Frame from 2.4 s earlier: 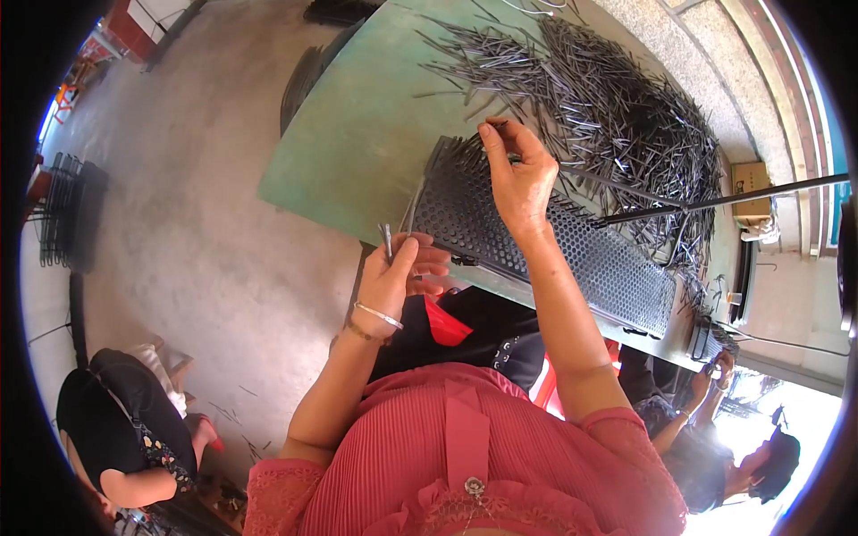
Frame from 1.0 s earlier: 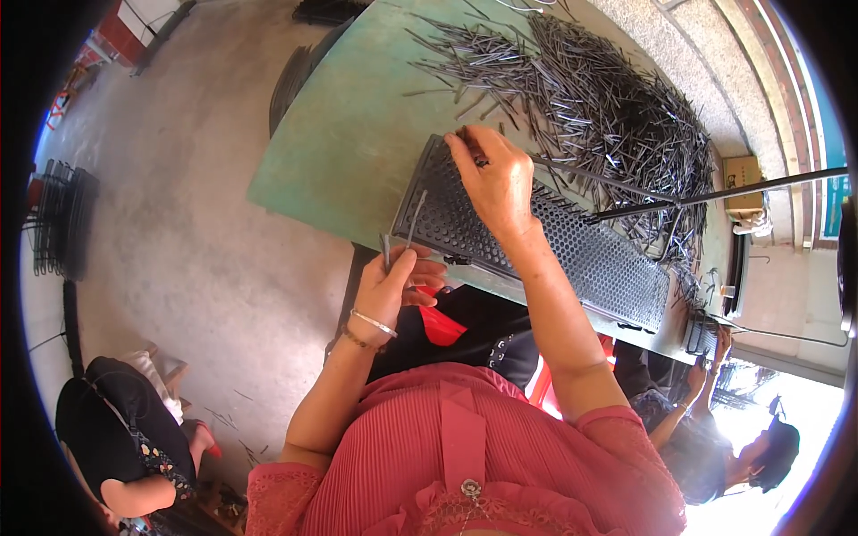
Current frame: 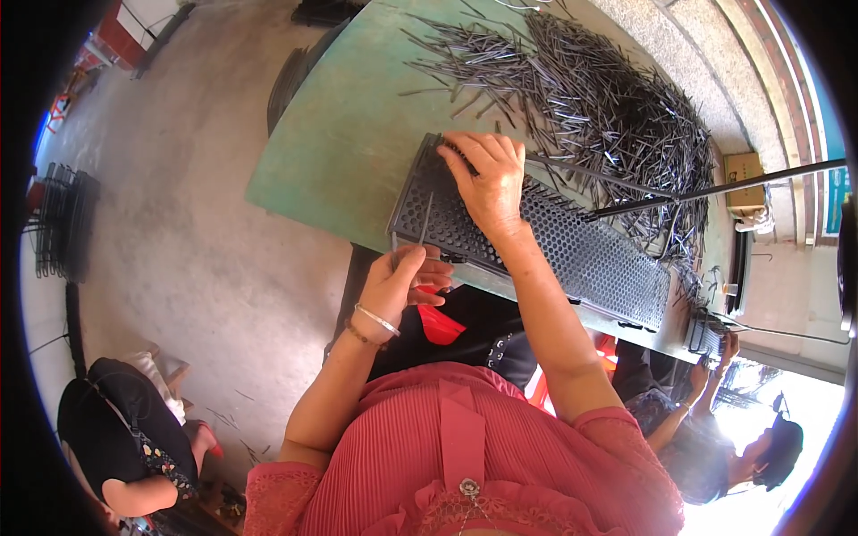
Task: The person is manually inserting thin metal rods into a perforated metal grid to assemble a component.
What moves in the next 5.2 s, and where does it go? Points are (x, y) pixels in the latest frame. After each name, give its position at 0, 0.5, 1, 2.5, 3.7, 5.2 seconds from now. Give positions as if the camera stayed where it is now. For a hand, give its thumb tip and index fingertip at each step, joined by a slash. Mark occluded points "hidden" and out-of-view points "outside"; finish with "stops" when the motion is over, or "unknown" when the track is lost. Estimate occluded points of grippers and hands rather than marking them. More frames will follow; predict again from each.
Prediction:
small bunch of thin metal rods: (394, 247) (408, 247) (419, 288) hidden hidden hidden
thin metal rod: (426, 220) (440, 207) (477, 132) hidden hidden hidden
left hand: (419, 247)/(435, 255) (429, 240)/(446, 248) (424, 272)/(442, 273) (414, 240)/(421, 225) (375, 121)/(367, 105) (591, 141)/(605, 128)
right hand: (449, 150)/(455, 131) (442, 207)/(438, 194) (471, 146)/(481, 115) (500, 158)/(504, 147) (602, 271)/(608, 257) (668, 331)/(661, 321)

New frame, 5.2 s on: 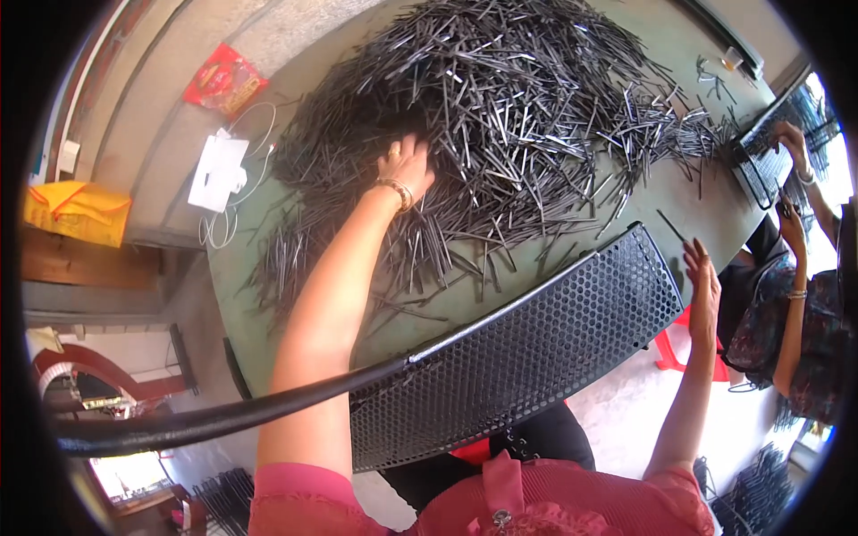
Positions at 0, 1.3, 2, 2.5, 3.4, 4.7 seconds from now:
left hand: (425, 178)/(420, 145) (338, 266)/(324, 238) (350, 273)/(324, 250) (362, 274)/(332, 251) (351, 279)/(305, 235) (300, 227)/(287, 222)
right hand: (706, 259)/(693, 241) (681, 251)/(680, 251) stops

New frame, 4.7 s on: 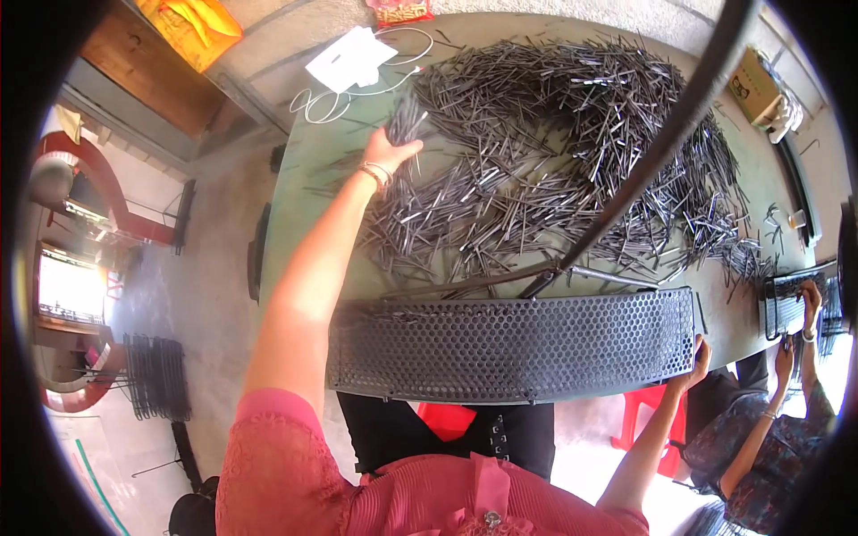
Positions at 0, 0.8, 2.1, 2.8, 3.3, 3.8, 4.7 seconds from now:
thick bundle of thin metal rods: (404, 123) (378, 151) (405, 121) (385, 128) (408, 141) (400, 148) (403, 134)
left hand: (421, 144)/(407, 134) (381, 134)/(376, 136) (423, 120)/(409, 114) (408, 121)/(401, 122) (427, 144)/(418, 139) (385, 118)/(387, 126) (412, 122)/(411, 120)

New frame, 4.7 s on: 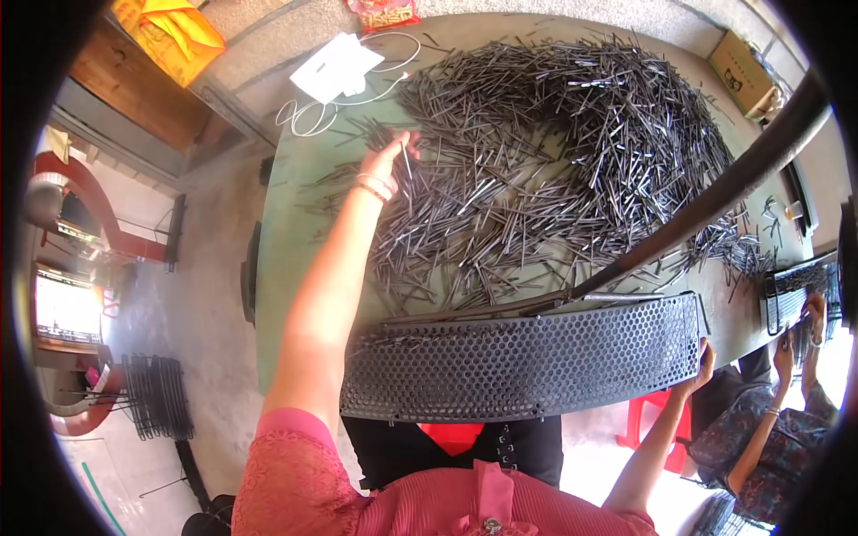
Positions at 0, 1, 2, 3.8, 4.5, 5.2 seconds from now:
thick bundle of thin metal rods: (393, 145) (376, 153) (451, 469) (384, 433) (379, 428) (381, 426)
left hand: (402, 132)/(400, 130) (368, 124)/(375, 133) (467, 485)/(478, 466) (390, 431)/(405, 421) stops
right hand: (703, 341)/(700, 341) (702, 337)/(699, 338) (439, 433)/(441, 426) (387, 411)/(395, 402) (381, 326)/(386, 312) (374, 345)/(367, 333)

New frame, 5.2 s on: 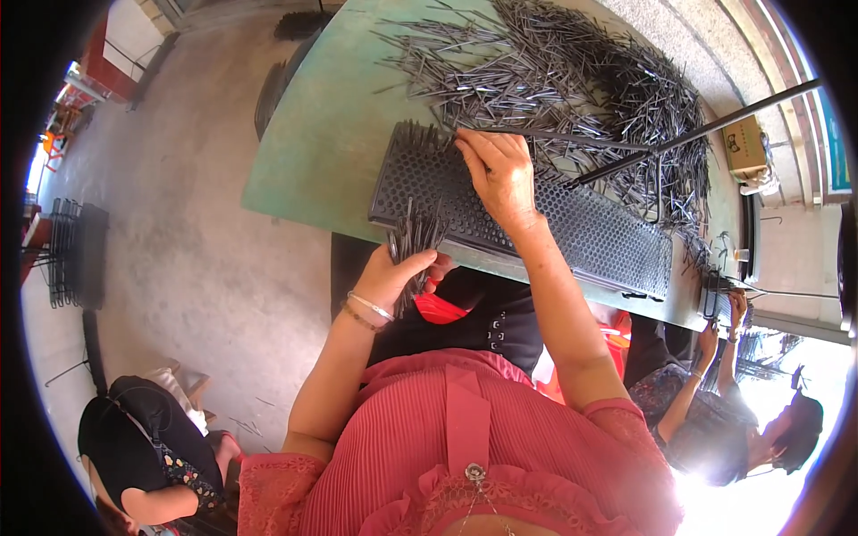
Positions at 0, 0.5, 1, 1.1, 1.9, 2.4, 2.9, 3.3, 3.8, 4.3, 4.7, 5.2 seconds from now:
few thin metal rods: hidden hidden hidden hidden hidden hidden (465, 232) (469, 223) (517, 165) (506, 139) (504, 139) (499, 137)
left hand: (432, 252)/(437, 252) (432, 252)/(438, 250) (442, 253)/(446, 254) (434, 249)/(440, 250) (432, 252)/(437, 249) (443, 250)/(450, 240) (451, 242)/(456, 233) (454, 250)/(453, 238) (442, 246)/(443, 242) (439, 249)/(442, 243) stops
right hand: (466, 146)/(466, 131) (468, 145)/(466, 127) (499, 148)/(494, 143) (505, 135)/(507, 125) (476, 149)/(483, 142) (451, 214)/(456, 216) (467, 215)/(465, 215) (469, 206)/(467, 194) (505, 171)/(512, 163) (502, 143)/(514, 131) (502, 143)/(514, 131) (496, 143)/(508, 125)

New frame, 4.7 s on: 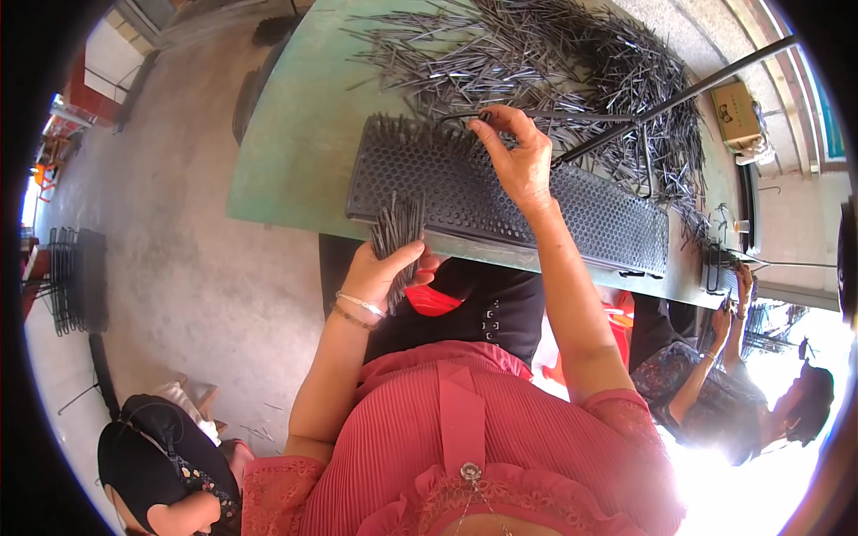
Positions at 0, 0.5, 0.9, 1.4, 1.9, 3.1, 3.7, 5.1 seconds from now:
thick bundle of thin metal rods: (398, 241) (397, 240) (398, 240) (395, 240) (396, 240) (410, 246) (444, 243) (457, 251)
left hand: (418, 245)/(422, 238) (415, 245)/(419, 239) (416, 247)/(420, 242) (413, 245)/(416, 242) (413, 243)/(417, 240) (426, 249)/(432, 245) (460, 241)/(467, 233) (475, 256)/(481, 253)
right hand: (475, 127)/(486, 113) (469, 128)/(479, 108) (471, 128)/(481, 109) (463, 129)/(472, 108) (471, 129)/(477, 103) (468, 154)/(476, 148) (473, 212)/(473, 213) (483, 138)/(491, 122)

